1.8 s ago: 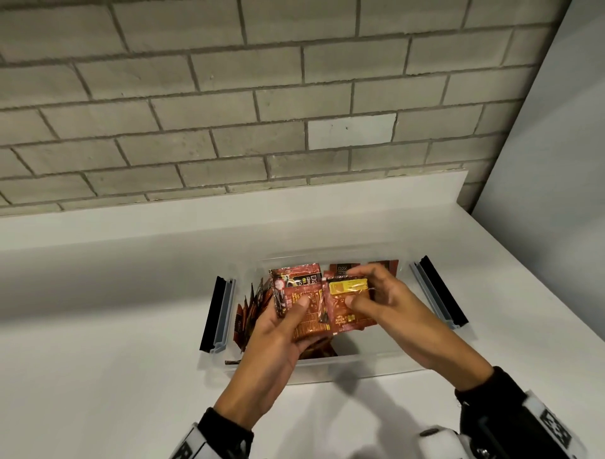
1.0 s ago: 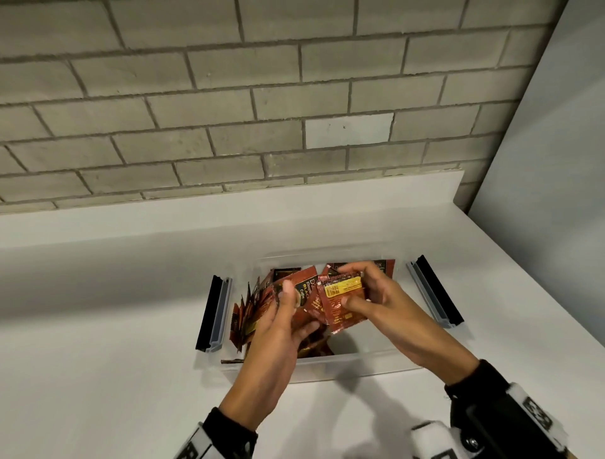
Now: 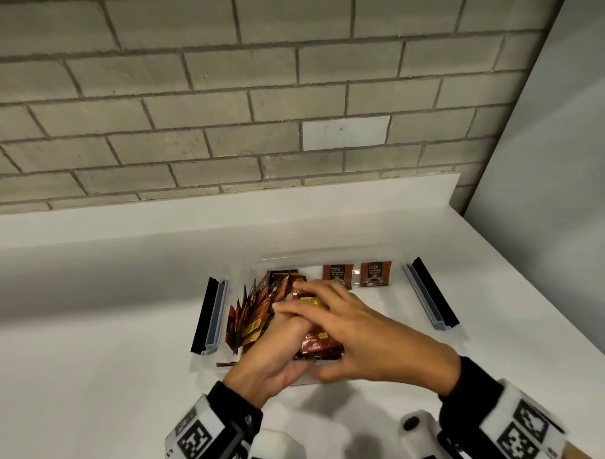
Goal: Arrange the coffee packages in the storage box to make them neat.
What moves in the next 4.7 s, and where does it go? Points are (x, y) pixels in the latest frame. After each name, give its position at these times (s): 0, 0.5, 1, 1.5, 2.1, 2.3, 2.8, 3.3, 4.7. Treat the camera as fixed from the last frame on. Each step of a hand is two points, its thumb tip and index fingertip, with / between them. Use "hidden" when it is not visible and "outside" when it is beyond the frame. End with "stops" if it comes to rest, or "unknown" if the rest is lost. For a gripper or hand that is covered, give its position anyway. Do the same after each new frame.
small stack of red coffee sachets: (320, 336) (339, 312) (372, 302) (428, 284) (454, 298) (453, 300) (454, 299) (433, 301) (443, 292)
red coffee sachet: hidden hidden hidden (372, 264) (376, 284) (381, 276) (381, 278) (381, 278) hidden
left hand: (337, 318)/(341, 298) (341, 339)/(309, 269) (353, 298)/(364, 280) (354, 258)/(355, 263) (367, 274)/(365, 272) (369, 274)/(367, 272) (364, 275)/(361, 273) (396, 257)/(394, 262) (366, 282)/(365, 278)
right hand: (310, 373)/(269, 303) (330, 350)/(309, 274) (354, 303)/(351, 278) (419, 269)/(404, 251) (444, 279)/(431, 275) (445, 280)/(428, 275) (447, 280)/(429, 275) (426, 295)/(406, 283) (445, 281)/(419, 275)

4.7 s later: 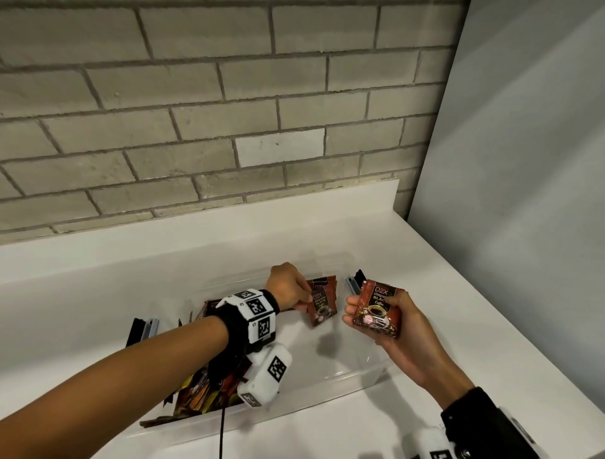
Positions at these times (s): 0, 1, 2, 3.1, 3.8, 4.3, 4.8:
small stack of red coffee sachets: (379, 307) (381, 309) (363, 313) (384, 307) (380, 307) (370, 303) (324, 307)
left hand: (310, 301)/(309, 297) (314, 289)/(312, 288) (328, 279)/(324, 283) (313, 304)/(312, 296) (307, 291)/(308, 286) (353, 316)/(360, 304) (313, 305)/(312, 304)
right hand: (380, 295)/(356, 292) (382, 295)/(359, 291) (361, 298)/(345, 292) (383, 293)/(377, 290) (378, 293)/(371, 288) (371, 286)/(353, 289) (380, 290)/(365, 304)

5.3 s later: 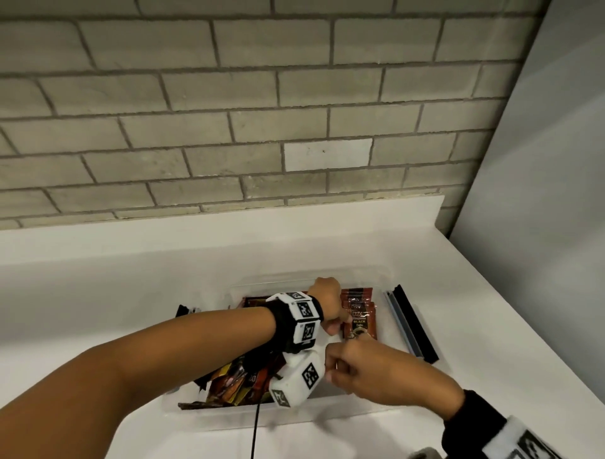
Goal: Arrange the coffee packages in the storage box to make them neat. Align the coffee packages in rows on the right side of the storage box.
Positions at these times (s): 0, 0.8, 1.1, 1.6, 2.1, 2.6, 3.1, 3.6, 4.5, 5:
large bunch of red coffee sachets: hidden (253, 341) (253, 338) (257, 335) (260, 309) (314, 311) (346, 335) (331, 330) (328, 324) (321, 331)
left hand: (353, 318)/(340, 315) (255, 301)/(263, 304) (252, 300)/(256, 301) (221, 279)/(219, 283) (251, 274)/(281, 283) (314, 301)/(310, 272) (335, 301)/(331, 287) (334, 292)/(337, 272) (316, 287)/(360, 307) (316, 317)/(333, 298)
right hand: (325, 370)/(328, 376) (241, 349)/(252, 347) (254, 333)/(271, 334) (260, 305)/(275, 308) (275, 279)/(279, 278) (323, 303)/(331, 276) (352, 320)/(364, 295) (335, 302)/(339, 296) (309, 322)/(337, 320) (329, 383)/(352, 352)

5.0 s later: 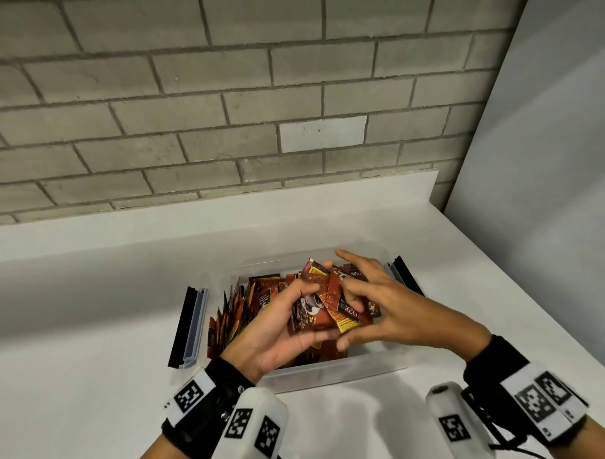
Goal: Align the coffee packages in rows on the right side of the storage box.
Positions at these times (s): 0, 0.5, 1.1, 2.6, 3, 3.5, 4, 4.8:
large bunch of red coffee sachets: (329, 298) (334, 295) (333, 292) (333, 283) (341, 287) (339, 284) (333, 280) (333, 305)
left hand: (324, 286)/(337, 269) (329, 286)/(326, 258) (333, 287)/(328, 272) (319, 284)/(312, 273) (293, 268)/(315, 258) (341, 284)/(363, 273) (342, 283)/(350, 271) (347, 306)/(350, 300)
right hand: (340, 344)/(360, 315) (348, 305)/(346, 256) (349, 320)/(346, 273) (359, 296)/(342, 281) (363, 307)/(349, 288) (339, 298)/(327, 287) (325, 290)/(328, 215) (329, 346)/(309, 257)

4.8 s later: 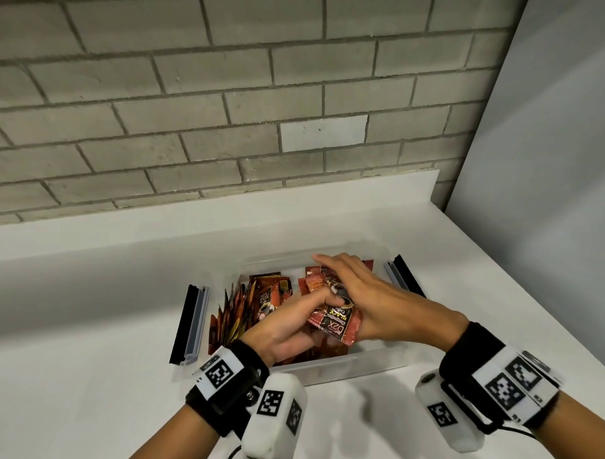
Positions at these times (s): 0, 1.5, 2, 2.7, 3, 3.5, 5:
large bunch of red coffee sachets: (333, 303) (344, 281) (386, 270) (428, 268) (427, 276) (428, 277) (415, 283)
red coffee sachet: hidden hidden (365, 273) (345, 279) (353, 300) (365, 306) (374, 311)
left hand: (347, 303)/(349, 298) (351, 299)/(347, 275) (373, 283)/(368, 266) (349, 274)/(342, 266) (347, 284)/(363, 283) (363, 292)/(370, 290) (411, 290)/(414, 260)
right hand: (329, 343)/(309, 255) (337, 312)/(353, 219) (391, 250)/(377, 237) (422, 254)/(423, 225) (419, 265)/(419, 239) (420, 266)/(419, 241) (418, 259)/(402, 249)

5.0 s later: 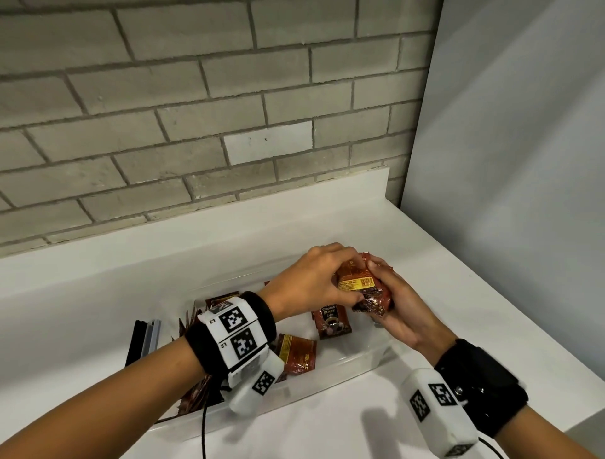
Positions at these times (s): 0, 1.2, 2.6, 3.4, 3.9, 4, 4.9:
large bunch of red coffee sachets: (369, 286) (380, 279) (380, 280) (380, 280) (381, 280) (382, 279) (359, 288)
red coffee sachet: (354, 275) (327, 320) (333, 314) (333, 314) hidden hidden hidden
red coffee sachet: (298, 353) (298, 353) (298, 347) (335, 343) (335, 318) (336, 324) (334, 345)
left hand: (364, 294)/(365, 263) (347, 284)/(341, 311) (288, 362)/(289, 357) (324, 338)/(325, 342) (328, 313)/(327, 310) (330, 312)/(334, 306) (339, 270)/(339, 264)
right hand: (369, 261)/(354, 252) (380, 263)/(383, 251) (379, 265)/(382, 253) (380, 265)/(383, 253) (379, 264)/(384, 253) (379, 264)/(384, 253) (353, 279)/(346, 258)

